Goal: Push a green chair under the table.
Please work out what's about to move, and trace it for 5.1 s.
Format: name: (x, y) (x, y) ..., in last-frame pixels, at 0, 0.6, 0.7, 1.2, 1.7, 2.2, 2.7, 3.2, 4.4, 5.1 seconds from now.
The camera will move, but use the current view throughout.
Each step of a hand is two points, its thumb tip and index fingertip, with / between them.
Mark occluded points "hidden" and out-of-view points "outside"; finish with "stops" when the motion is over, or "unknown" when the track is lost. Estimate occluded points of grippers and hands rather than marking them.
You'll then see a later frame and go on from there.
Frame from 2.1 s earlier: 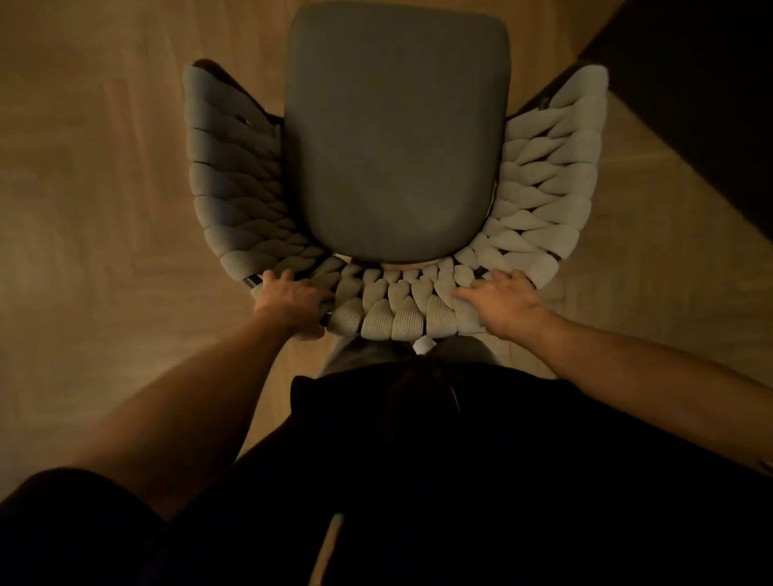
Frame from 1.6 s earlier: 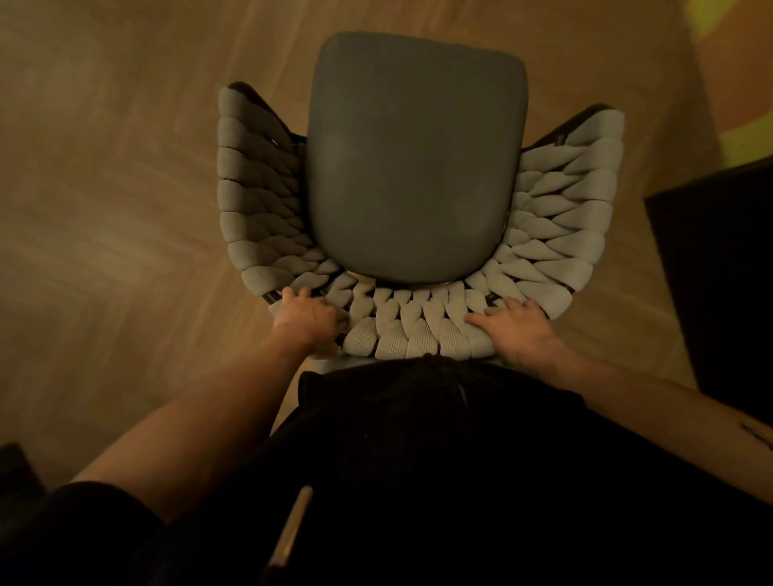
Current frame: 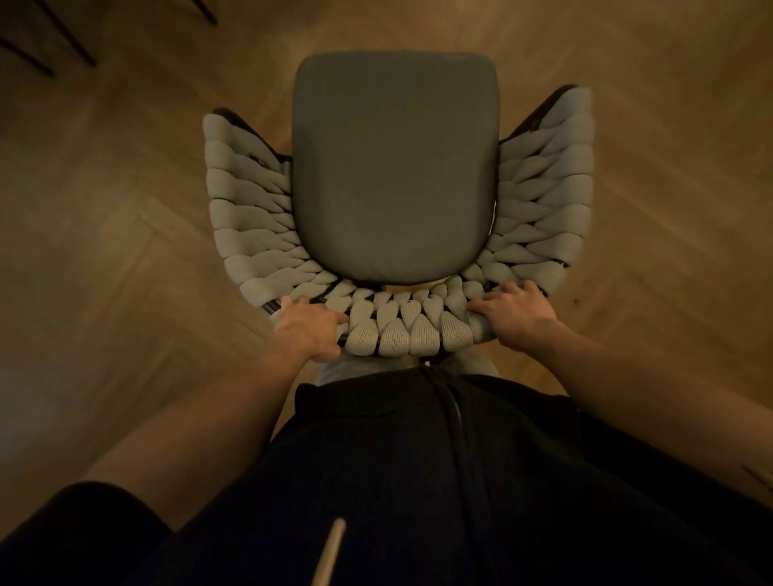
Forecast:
gray-green cushioned woven chair: (397, 199) (390, 216) (389, 216) (381, 190) (331, 82) outside outside outside outside outside
left hand: (336, 344)/(347, 313) (308, 344)/(276, 348) (320, 336)/(301, 336) (319, 322)/(290, 324) (278, 218)/(255, 219) (251, 67)/(228, 76) outside outside outside outside
right hand: (493, 321)/(468, 302) (504, 305)/(551, 269) (497, 298)/(553, 271) (494, 296)/(532, 287) (459, 184)/(485, 169) (427, 3)/(455, 0) outside outside outside outside

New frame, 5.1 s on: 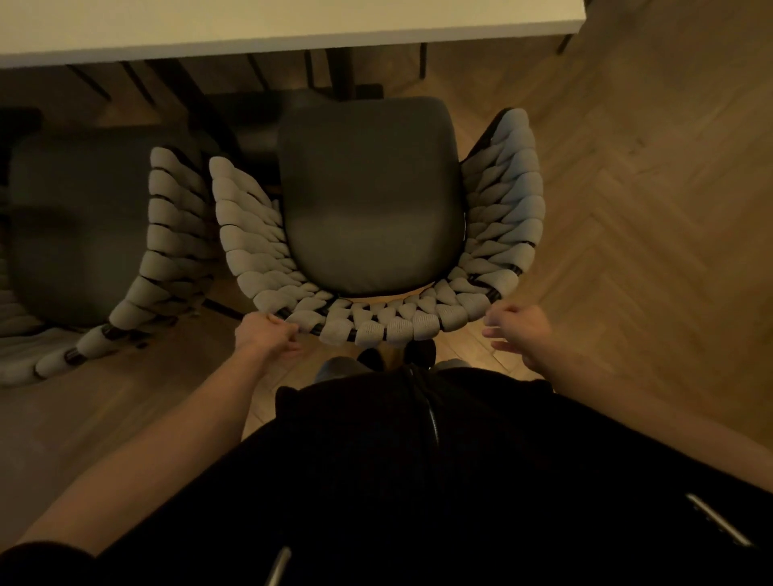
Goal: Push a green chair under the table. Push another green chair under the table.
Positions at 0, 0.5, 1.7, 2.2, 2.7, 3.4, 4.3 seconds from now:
left hand: (296, 331)/(289, 332) (372, 312)/(373, 317) (630, 180)/(626, 184) (667, 68)/(663, 69) outside outside outside
right hand: (492, 314)/(486, 315) (511, 355)/(507, 354) (752, 246)/(743, 249) outside outside outside outside

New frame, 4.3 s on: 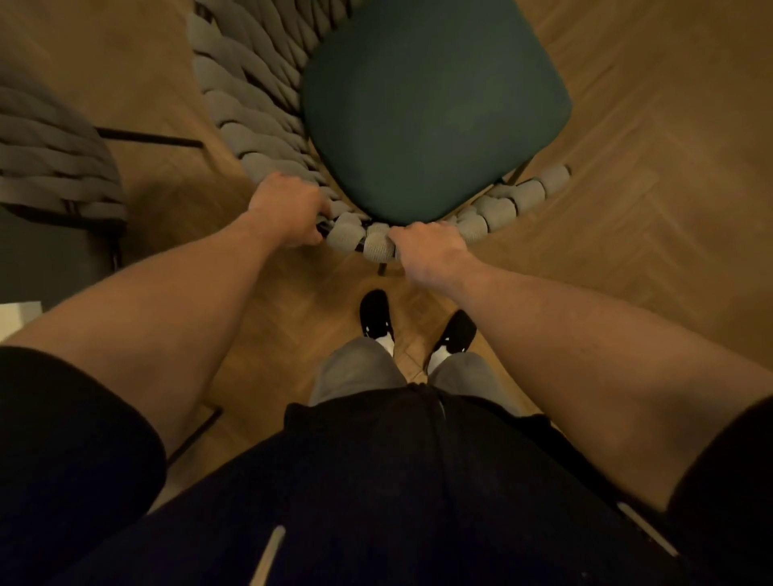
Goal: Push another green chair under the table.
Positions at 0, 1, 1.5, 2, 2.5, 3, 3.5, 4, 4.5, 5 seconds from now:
teal-green cushioned woven chair: (399, 121) (518, 143) (485, 142) (487, 144) (464, 190) (401, 298) (370, 403) (372, 457) (381, 476) (358, 459)
left hand: (320, 232)/(325, 214) (452, 292)/(450, 255) (345, 230)/(371, 215) (370, 255)/(384, 248) (423, 340)/(428, 315) (436, 424)/(430, 397) (467, 475)/(454, 450) (491, 489)/(464, 465) (478, 527)/(450, 559) (457, 541)/(442, 557)
right hand: (409, 247)/(396, 236) (543, 301)/(533, 273) (483, 300)/(474, 274) (519, 302)/(494, 278) (572, 291)/(525, 276) (546, 320)/(500, 318) (510, 344)/(471, 355) (490, 357)/(462, 378) (466, 344)/(431, 295) (432, 321)/(420, 298)

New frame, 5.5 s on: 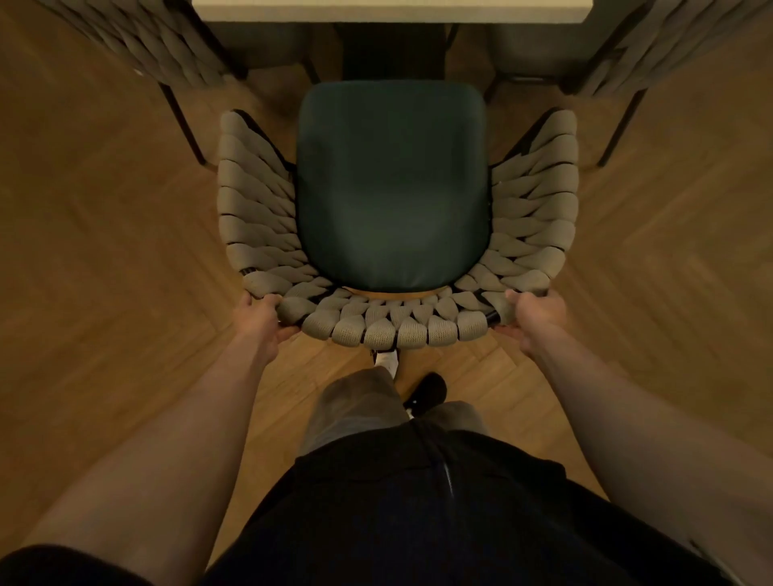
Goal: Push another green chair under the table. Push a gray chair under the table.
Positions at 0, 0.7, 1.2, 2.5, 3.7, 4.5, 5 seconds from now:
teal-green cushioned woven chair: (395, 215) (398, 202) (396, 200) outside stops
left hand: (279, 300)/(262, 286) (279, 280)/(261, 268) (282, 278)/(267, 270) (576, 281)/(574, 288) outside outside outside
right hand: (507, 296)/(529, 289) (504, 281)/(520, 274) (508, 275)/(523, 270) (707, 386)/(699, 383) outside outside outside

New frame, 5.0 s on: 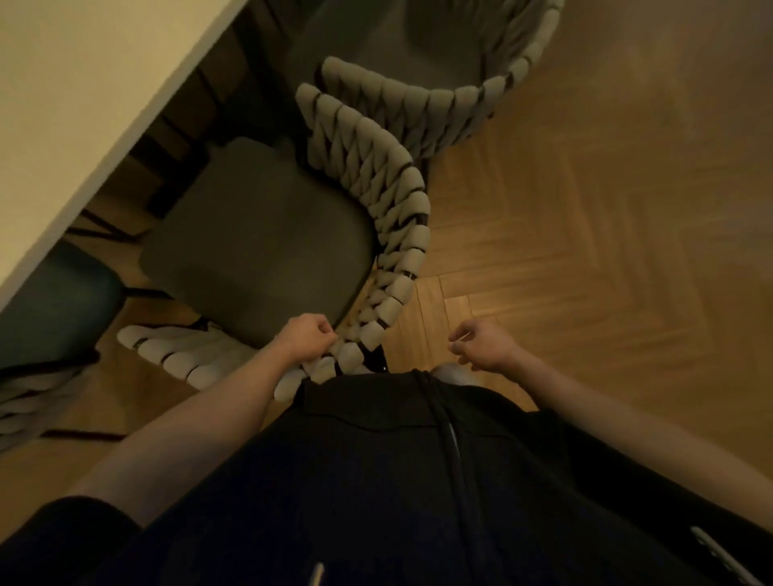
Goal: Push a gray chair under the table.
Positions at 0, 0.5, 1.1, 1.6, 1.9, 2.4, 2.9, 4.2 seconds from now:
gray cushioned woven chair: (278, 248) (278, 248) (288, 249) (285, 245) (276, 235) (237, 226) (214, 212) (211, 209)
left hand: (333, 334)/(333, 338) (314, 342)/(316, 351) (312, 360)/(313, 371) (310, 356)/(297, 373) (300, 352)/(290, 365) (257, 332)/(250, 348) (225, 309)/(217, 323) (230, 312)/(216, 321)
right hand: (451, 343)/(451, 341) (422, 249)/(431, 259) (396, 230)/(400, 237) (401, 234)/(398, 229) (396, 225)/(392, 222) (347, 209)/(348, 204) (316, 191)/(324, 185) (323, 186)/(330, 192)

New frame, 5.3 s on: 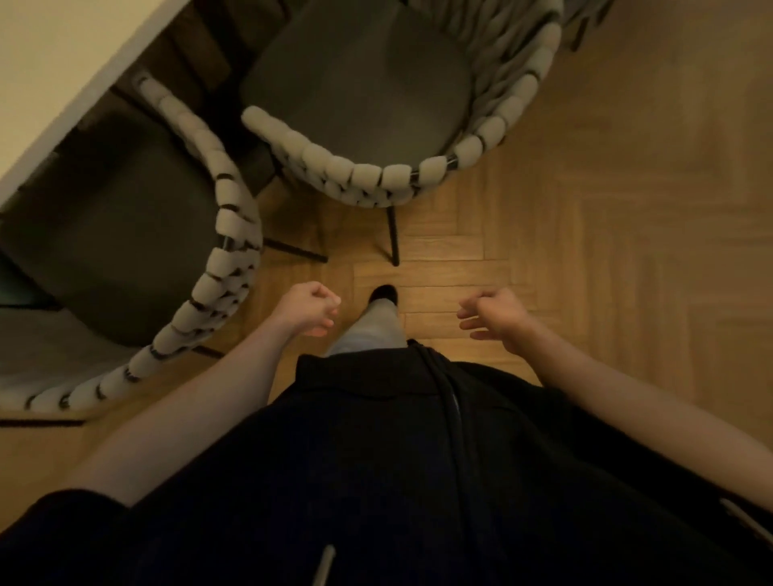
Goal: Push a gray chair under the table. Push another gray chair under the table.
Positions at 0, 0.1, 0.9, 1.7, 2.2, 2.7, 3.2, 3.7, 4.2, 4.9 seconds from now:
gray cushioned woven chair: (374, 97) (374, 97) (374, 97) (393, 77) (392, 69) (366, 34) (340, 21) outside outside outside
left hand: (336, 296)/(336, 299) (351, 281)/(351, 282) (414, 167)/(406, 197) (434, 151)/(434, 164) (430, 157)/(425, 156) (393, 136)/(389, 130) (353, 118)/(343, 143) (331, 95)/(333, 120) (344, 115)/(331, 139) (420, 94)/(423, 95)
right hand: (464, 302)/(459, 304) (481, 292)/(474, 294) (526, 118)/(525, 129) (525, 33)/(529, 41) (525, 40)/(517, 45) (495, 8)/(490, 12) (452, 2)/(457, 6) outside outside outside/(539, 3)

